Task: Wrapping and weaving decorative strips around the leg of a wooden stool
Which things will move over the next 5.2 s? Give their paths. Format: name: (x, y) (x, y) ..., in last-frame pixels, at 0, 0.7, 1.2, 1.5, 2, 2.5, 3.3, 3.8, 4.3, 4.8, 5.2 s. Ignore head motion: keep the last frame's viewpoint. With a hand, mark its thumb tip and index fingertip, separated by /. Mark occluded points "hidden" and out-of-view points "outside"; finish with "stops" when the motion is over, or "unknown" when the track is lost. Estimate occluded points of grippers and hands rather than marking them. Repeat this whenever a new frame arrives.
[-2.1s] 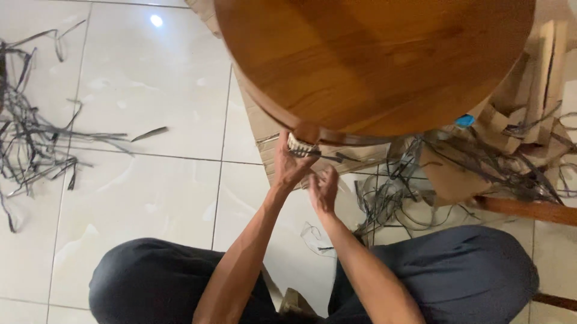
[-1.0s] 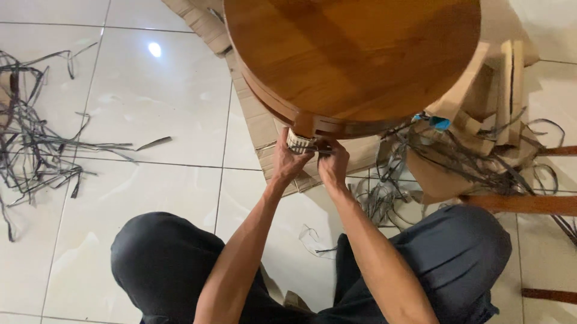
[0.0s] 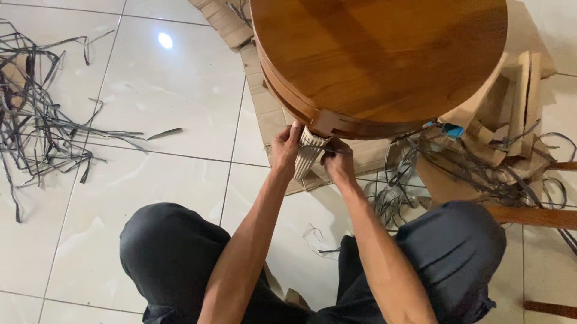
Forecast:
black plastic strip: (314, 147) (307, 160) (310, 167) (312, 170) (307, 162) (311, 168) (313, 158) (313, 159) (312, 157) (310, 150) (310, 147)
left hand: (298, 124)/(304, 125) (302, 157)/(300, 153) (308, 169)/(308, 167) (309, 178)/(310, 175) (313, 180)/(315, 178) (320, 179)/(320, 179) (313, 156)/(307, 167) (311, 155)/(311, 158) (300, 154)/(299, 156) (284, 143)/(286, 146) (299, 143)/(299, 144)
right hand: (325, 149)/(322, 152) (318, 162)/(315, 164) (319, 166)/(318, 164) (322, 164)/(321, 157) (314, 165)/(310, 162) (313, 173)/(307, 161) (316, 168)/(314, 163) (318, 163)/(317, 162) (340, 155)/(332, 162) (341, 143)/(331, 153) (318, 154)/(316, 157)

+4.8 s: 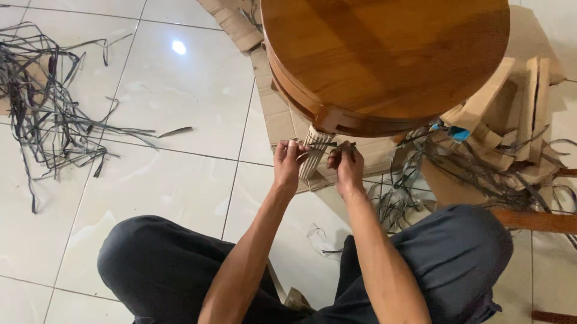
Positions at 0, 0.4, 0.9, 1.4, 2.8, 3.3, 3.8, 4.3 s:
left hand: (292, 141)/(294, 144) (306, 140)/(307, 142) (309, 142)/(306, 142) (320, 153)/(315, 152) (317, 151)/(315, 153) (314, 154)/(312, 154) (320, 156)/(318, 153) (308, 145)/(306, 144)
right hand: (348, 142)/(338, 152) (325, 153)/(323, 156) (326, 151)/(327, 149) (326, 148)/(327, 150) (320, 157)/(319, 156) (325, 149)/(322, 155) (323, 150)/(321, 156) (335, 149)/(332, 152)

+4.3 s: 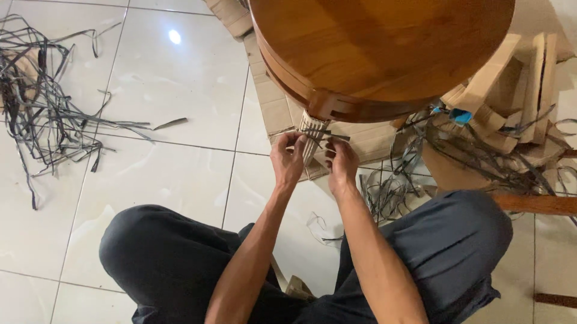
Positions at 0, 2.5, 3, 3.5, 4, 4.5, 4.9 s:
black plastic strip: hidden (351, 193) (341, 185) (310, 185) (304, 184) stops
thin curled black plastic strip: hidden hidden (360, 197) (339, 196) (312, 205) stops
left hand: (304, 138)/(303, 137) outside (258, 205)/(260, 217) (300, 179)/(295, 179) (283, 184)/(284, 185) (283, 181)/(284, 180) (280, 197)/(277, 183)
right hand: (333, 141)/(330, 144) (334, 201)/(348, 199) (316, 195)/(327, 179) (290, 212)/(293, 187) (309, 205)/(314, 196) (306, 206)/(313, 191) (296, 197)/(294, 188)

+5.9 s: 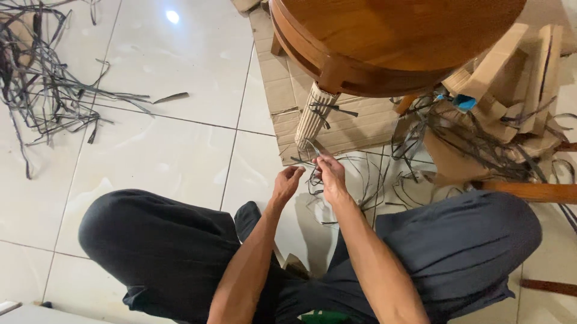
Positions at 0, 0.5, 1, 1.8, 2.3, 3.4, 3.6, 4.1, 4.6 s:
black plastic strip: (312, 160) (300, 162) (286, 150) (328, 144) (301, 109) (305, 128) (304, 129) (308, 125) (304, 124)
left hand: (304, 169)/(304, 170) (299, 158)/(302, 165) (262, 143)/(265, 143) (301, 110)/(300, 108) (298, 106)/(295, 108) (307, 126)/(309, 128) (309, 124)/(310, 128) (306, 122)/(306, 127) (308, 116)/(308, 121)
right hand: (318, 157)/(318, 155) (302, 163)/(300, 169) (320, 156)/(317, 160) (345, 126)/(340, 126) (323, 120)/(324, 122) (301, 134)/(297, 138) (297, 142)/(293, 142) (310, 127)/(326, 124) (302, 128)/(298, 136)

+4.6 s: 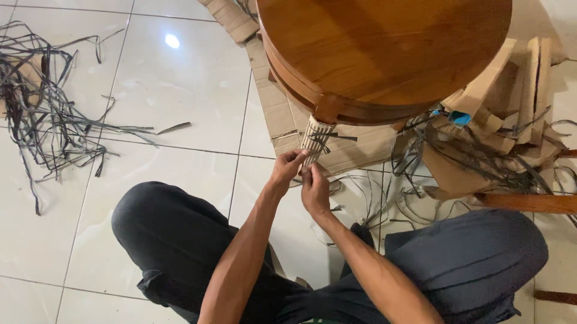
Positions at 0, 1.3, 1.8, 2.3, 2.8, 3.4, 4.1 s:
black plastic strip: (307, 160) (309, 161) (309, 162) (309, 157) (310, 151) (318, 152) (316, 149)
left hand: (311, 152)/(311, 156) (308, 157)/(305, 166) (310, 158)/(309, 164) (290, 150)/(293, 157) (280, 140)/(285, 150) (314, 154)/(312, 155) (311, 154)/(309, 155)
right hand: (306, 166)/(302, 173) (311, 161)/(312, 158) (318, 160)/(321, 161) (320, 159)/(322, 158) (341, 149)/(337, 149) (330, 148)/(328, 152) (322, 152)/(322, 156)

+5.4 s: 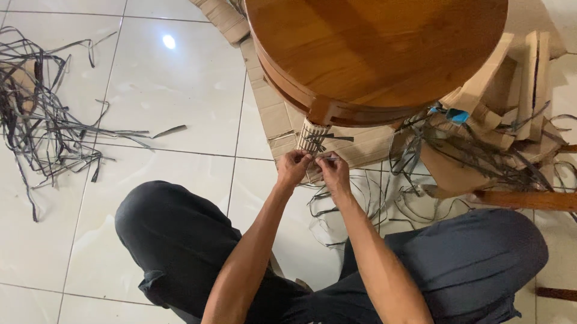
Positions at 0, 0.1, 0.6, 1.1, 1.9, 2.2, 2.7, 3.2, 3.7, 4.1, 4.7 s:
left hand: (311, 158)/(308, 157) (311, 158)/(309, 156) (312, 157)/(310, 158) (310, 158)/(309, 158) (309, 157)/(307, 157) (309, 157)/(308, 157) (312, 159)/(312, 161) (313, 158)/(312, 160) (310, 160)/(310, 154) (310, 158)/(308, 157) (296, 165)/(292, 161)
right hand: (314, 158)/(315, 160) (313, 158)/(314, 158) (315, 154)/(318, 154) (323, 154)/(325, 153) (316, 158)/(320, 159) (316, 156)/(317, 156) (315, 156)/(316, 157) (308, 167)/(311, 155) (313, 156)/(314, 156) (318, 153)/(319, 157) (355, 183)/(359, 185)

